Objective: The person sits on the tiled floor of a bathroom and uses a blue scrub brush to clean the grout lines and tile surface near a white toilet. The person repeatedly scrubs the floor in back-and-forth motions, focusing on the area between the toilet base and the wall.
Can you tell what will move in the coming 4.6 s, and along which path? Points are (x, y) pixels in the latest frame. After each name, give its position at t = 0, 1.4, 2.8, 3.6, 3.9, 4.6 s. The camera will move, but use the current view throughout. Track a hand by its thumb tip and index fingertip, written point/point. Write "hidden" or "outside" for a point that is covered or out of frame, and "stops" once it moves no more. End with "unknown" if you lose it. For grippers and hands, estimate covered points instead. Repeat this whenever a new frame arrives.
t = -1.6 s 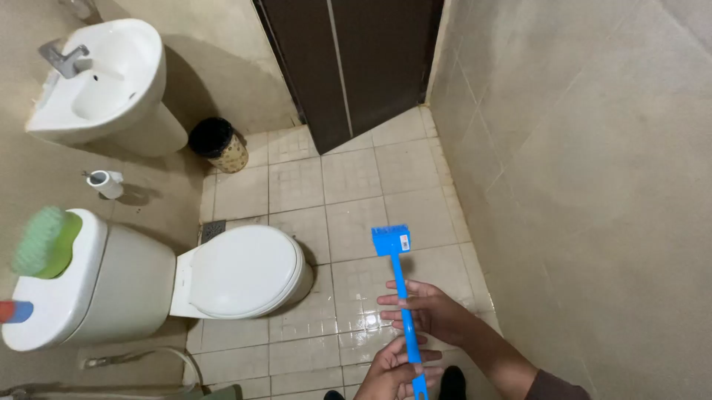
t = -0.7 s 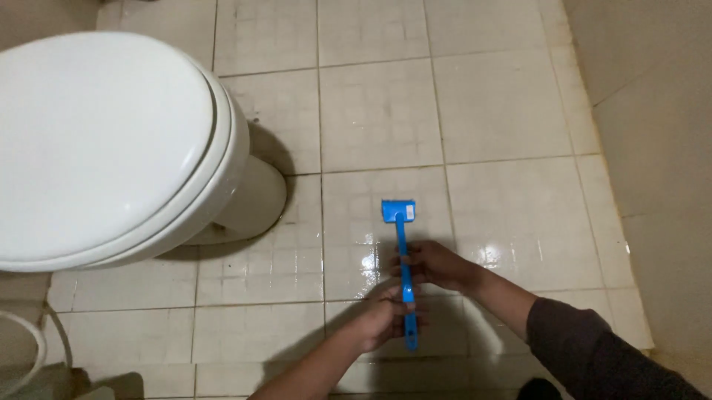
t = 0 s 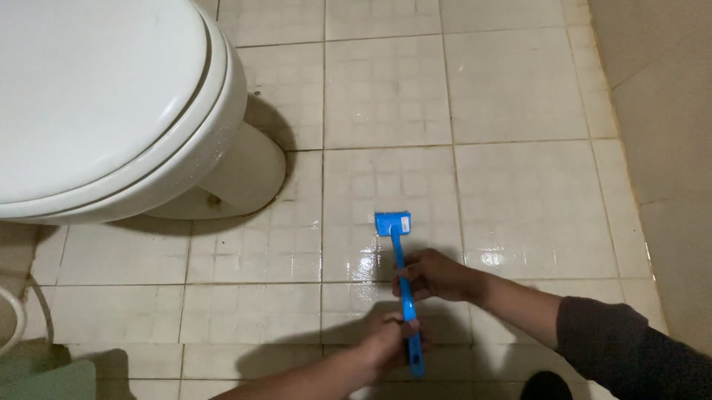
blue long-handled scrub brush: (404, 283) (384, 223) (389, 277) (404, 272) (398, 232) (406, 277)
left hand: (415, 322)/(417, 321) (393, 250)/(399, 250) (395, 319)/(397, 320) (410, 312)/(411, 310) (397, 263)/(401, 267) (415, 315)/(409, 306)
right hand: (402, 270)/(395, 272) (384, 209)/(379, 213) (387, 265)/(385, 267) (402, 258)/(400, 262) (398, 216)/(395, 219) (403, 265)/(403, 266)

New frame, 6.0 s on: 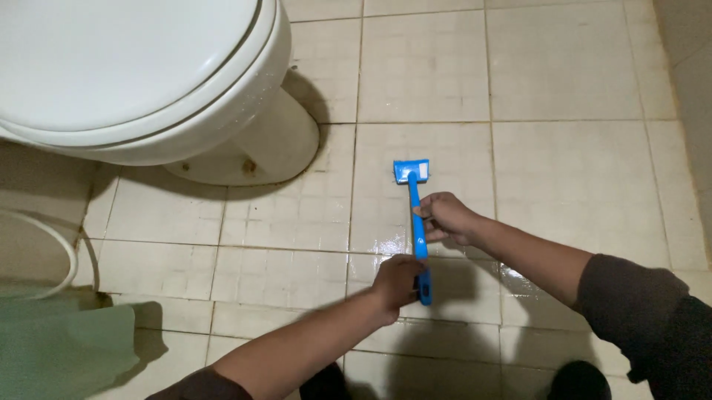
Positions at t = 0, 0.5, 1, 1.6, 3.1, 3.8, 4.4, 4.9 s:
blue long-handled scrub brush: (417, 224) (406, 238) (394, 245) (388, 236) (411, 242) (405, 258) (388, 265) (429, 275)
left hand: (421, 267)/(426, 265) (412, 279)/(420, 276) (408, 288)/(415, 280) (396, 277)/(404, 269) (417, 280)/(427, 273) (413, 300)/(422, 289) (403, 304)/(410, 299) (442, 311)/(446, 313)
right hand: (417, 208)/(415, 211) (404, 228)/(403, 229) (389, 233)/(385, 221) (387, 223)/(384, 207) (409, 224)/(406, 212) (401, 240)/(397, 228) (383, 250)/(376, 238) (424, 255)/(417, 243)

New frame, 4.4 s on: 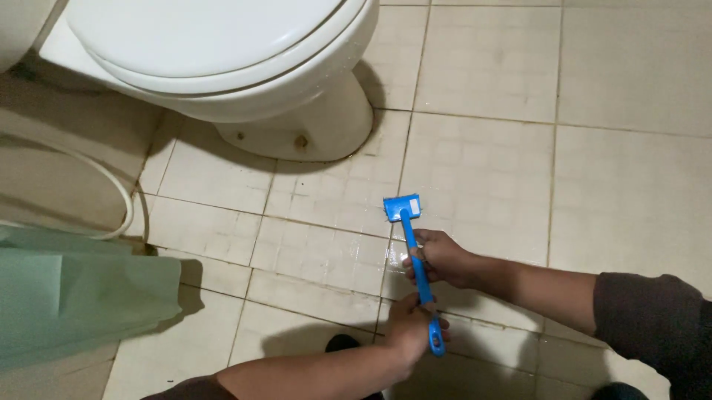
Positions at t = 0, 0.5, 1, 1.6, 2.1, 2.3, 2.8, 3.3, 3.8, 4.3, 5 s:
blue long-handled scrub brush: (417, 264) (458, 278) (417, 266) (413, 288) (399, 215) (416, 213) (491, 225) (516, 229) (453, 220) (405, 220) (476, 222)
left hand: (429, 304)/(437, 301) (469, 317)/(472, 319) (433, 303)/(437, 303) (434, 329)/(436, 327) (412, 249)/(420, 249) (425, 249)/(432, 247) (491, 261)/(499, 261) (514, 267)/(520, 270) (463, 256)/(467, 257) (417, 256)/(423, 258) (477, 258)/(483, 260)
right hand: (414, 249)/(406, 236) (456, 259)/(448, 245) (412, 251)/(402, 241) (407, 272)/(401, 249) (396, 201)/(390, 194) (413, 198)/(409, 188) (497, 209)/(494, 200) (520, 213)/(517, 204) (454, 202)/(452, 192) (402, 206)/(399, 194) (479, 208)/(480, 187)

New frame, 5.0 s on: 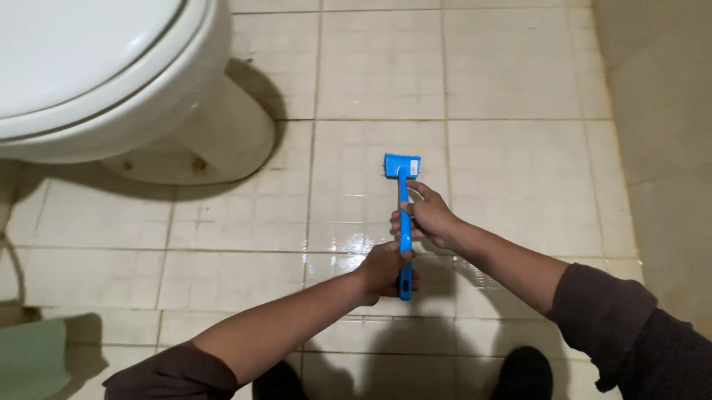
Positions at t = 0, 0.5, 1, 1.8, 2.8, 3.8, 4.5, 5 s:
blue long-handled scrub brush: (405, 219) (448, 235) (439, 201) (352, 212) (432, 213) (430, 219) (400, 244) (351, 262)
left hand: (409, 253)/(415, 255) (453, 267)/(456, 270) (437, 246)/(439, 250) (366, 255)/(367, 256) (431, 254)/(433, 256) (431, 263)/(435, 264) (414, 295)/(419, 291) (386, 308)/(389, 300)
right hand: (406, 205)/(406, 185) (448, 215)/(444, 199) (442, 185)/(439, 169) (347, 196)/(344, 186) (432, 194)/(429, 179) (430, 201)/(429, 184) (395, 228)/(389, 209) (343, 254)/(331, 235)

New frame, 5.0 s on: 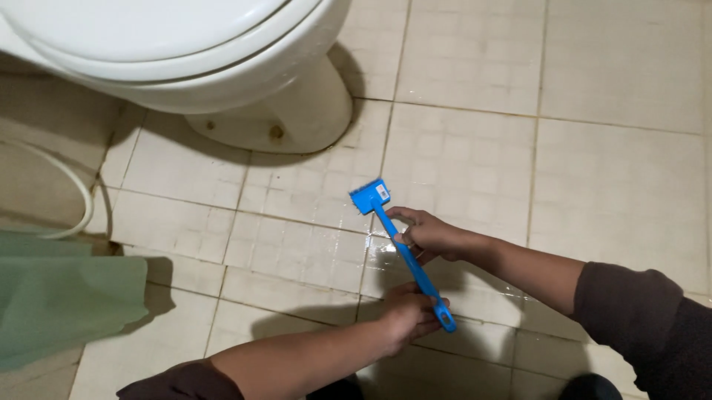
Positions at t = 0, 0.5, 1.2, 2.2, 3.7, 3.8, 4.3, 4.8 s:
blue long-handled scrub brush: (402, 248) (399, 228) (472, 214) (525, 231) (459, 259) (462, 275) (455, 298) (456, 255)
left hand: (432, 300)/(436, 294) (417, 276)/(424, 277) (468, 259)/(476, 262) (513, 274)/(522, 281) (468, 314)/(470, 313) (469, 332)/(468, 329) (465, 349)/(465, 351) (463, 308)/(466, 313)
right hand: (396, 239)/(385, 218) (392, 215)/(383, 194) (474, 195)/(475, 176) (528, 211)/(530, 192) (458, 243)/(456, 218) (461, 261)/(460, 235) (453, 278)/(444, 283) (456, 237)/(447, 242)

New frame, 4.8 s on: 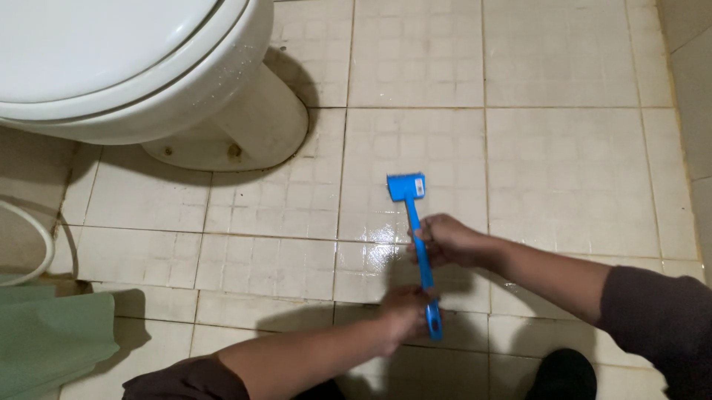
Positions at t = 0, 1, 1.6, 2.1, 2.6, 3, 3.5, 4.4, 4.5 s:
blue long-handled scrub brush: (419, 246) (408, 227) (396, 284) (439, 273) (399, 286) (389, 291) (446, 282) (519, 312) (510, 323)
left hand: (432, 296)/(436, 300) (424, 277)/(429, 281) (431, 334)/(433, 333) (458, 327)/(460, 332) (429, 337)/(432, 336) (423, 345)/(426, 344) (460, 338)/(461, 340) (495, 395)/(498, 383) outside/(491, 396)
right hand: (417, 228)/(410, 234) (404, 211)/(399, 216) (388, 272)/(384, 273) (432, 254)/(428, 260) (392, 272)/(390, 274) (380, 279)/(380, 283) (442, 263)/(437, 271) (522, 295)/(515, 302) (510, 307)/(501, 306)

